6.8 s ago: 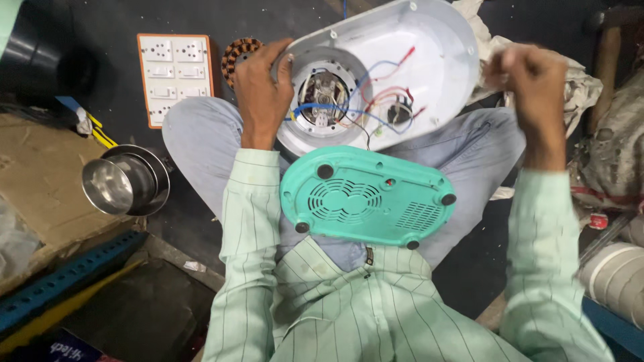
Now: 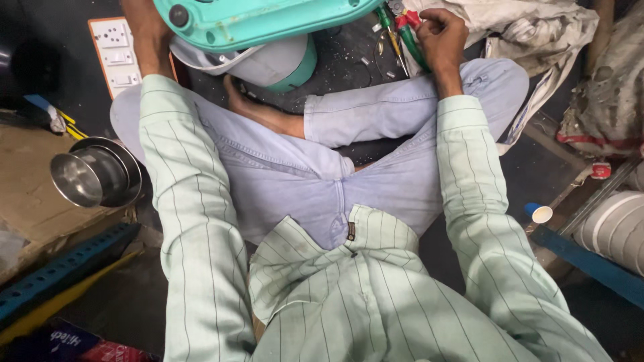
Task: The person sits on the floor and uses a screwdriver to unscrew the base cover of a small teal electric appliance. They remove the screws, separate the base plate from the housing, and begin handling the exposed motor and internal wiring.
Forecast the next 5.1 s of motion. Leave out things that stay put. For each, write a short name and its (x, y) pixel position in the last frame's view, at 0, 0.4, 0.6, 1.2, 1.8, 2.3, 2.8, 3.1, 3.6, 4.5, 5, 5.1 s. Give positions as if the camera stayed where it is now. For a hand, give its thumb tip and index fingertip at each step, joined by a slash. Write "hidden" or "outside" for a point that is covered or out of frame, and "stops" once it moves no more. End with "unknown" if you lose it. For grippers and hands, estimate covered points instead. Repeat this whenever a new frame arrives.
white appliance housing with motor and wires: hidden (267, 57) (301, 45) (322, 50) (322, 50) (322, 50) (322, 50) (322, 50) (322, 50) (323, 51) (352, 51) (353, 54)
teal vented base cover: hidden (293, 2) (319, 13) (349, 65) (352, 120) (363, 160) (350, 152) stops
right hand: (422, 15)/(420, 3) outside outside (478, 63)/(450, 53) (490, 111)/(490, 73) (455, 149)/(455, 133) (461, 112)/(454, 100) (383, 78)/(372, 68) (334, 106)/(331, 95) (326, 91)/(286, 36) (312, 95)/(284, 64) (309, 93)/(284, 63)

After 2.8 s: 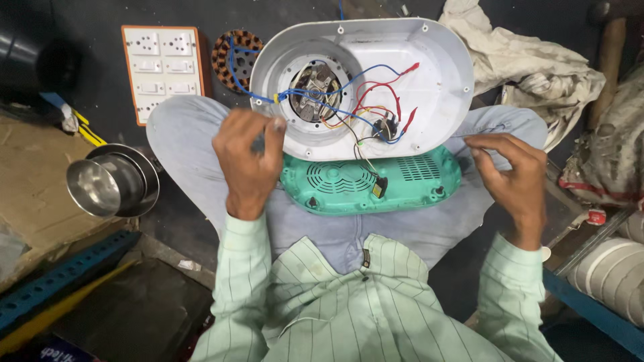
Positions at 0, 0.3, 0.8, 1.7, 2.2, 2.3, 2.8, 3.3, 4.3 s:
white appliance housing with motor and wires: (362, 88) (362, 88) (362, 88) (361, 88) (380, 86) (381, 89) (385, 87) (373, 88) (353, 94)
left hand: (282, 117)/(275, 129) (311, 70)/(309, 66) (328, 125)/(327, 121) (278, 66)/(261, 47) (296, 93)/(288, 49) (298, 93)/(289, 48) (300, 92)/(290, 48) (284, 79)/(271, 53) (358, 207)/(358, 199)
right hand: (475, 153)/(470, 142) (409, 116)/(400, 105) (354, 134)/(352, 123) (347, 118)/(317, 64) (332, 120)/(309, 88) (330, 118)/(309, 87) (328, 114)/(314, 86) (393, 63)/(397, 31) (407, 135)/(406, 125)

